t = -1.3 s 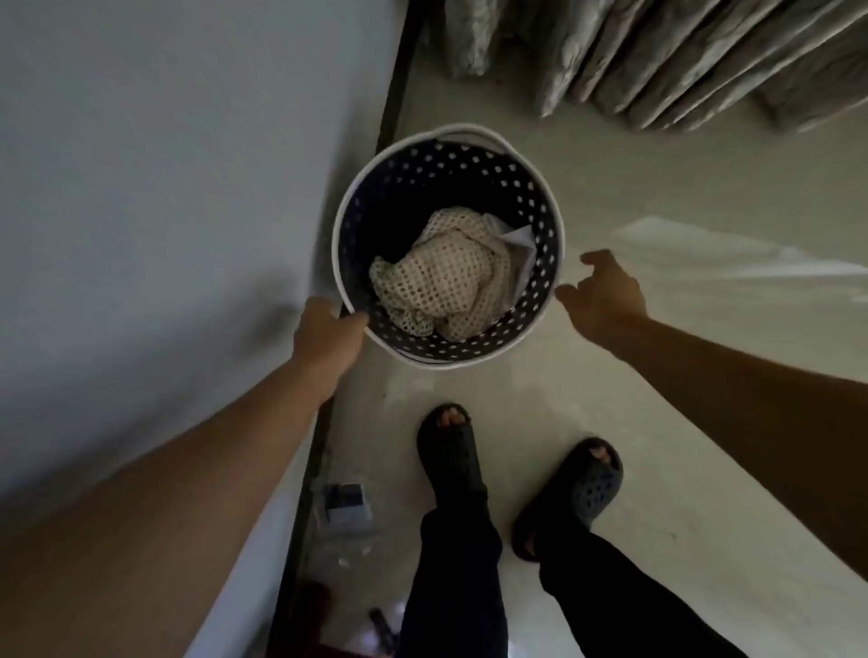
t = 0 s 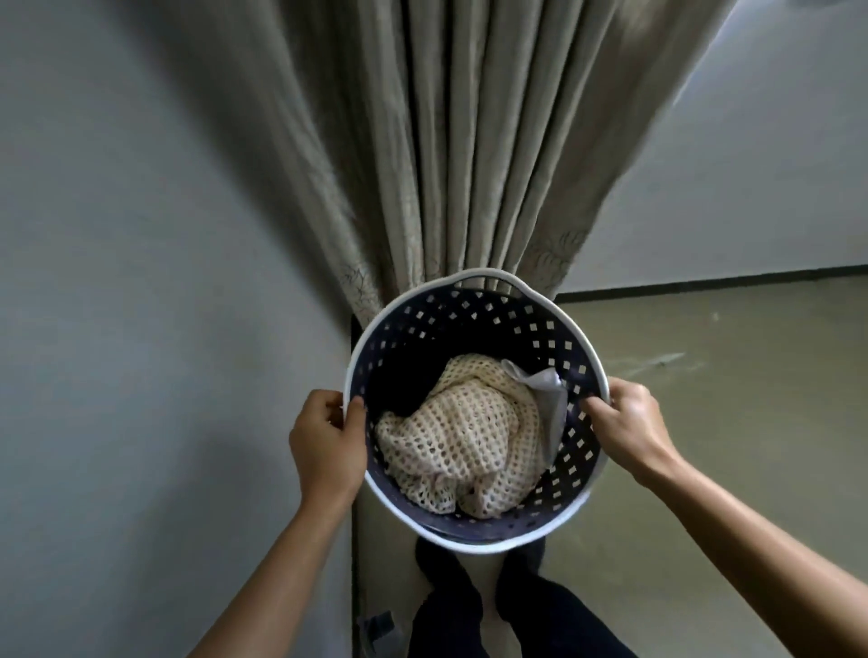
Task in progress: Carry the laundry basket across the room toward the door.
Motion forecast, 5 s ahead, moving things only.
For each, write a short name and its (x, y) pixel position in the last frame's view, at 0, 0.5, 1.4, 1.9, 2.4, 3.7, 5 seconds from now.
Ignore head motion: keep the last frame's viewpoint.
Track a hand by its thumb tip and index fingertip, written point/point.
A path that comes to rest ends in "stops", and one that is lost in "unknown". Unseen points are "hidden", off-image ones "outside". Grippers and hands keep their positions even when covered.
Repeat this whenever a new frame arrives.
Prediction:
round perforated laundry basket with clothes: (476, 411) (633, 319) outside outside outside outside hidden
left hand: (355, 397)/(351, 407) (443, 224)/(446, 229) outside outside outside outside unknown
right hand: (588, 404)/(580, 414) (828, 329)/(792, 336) outside outside outside unknown

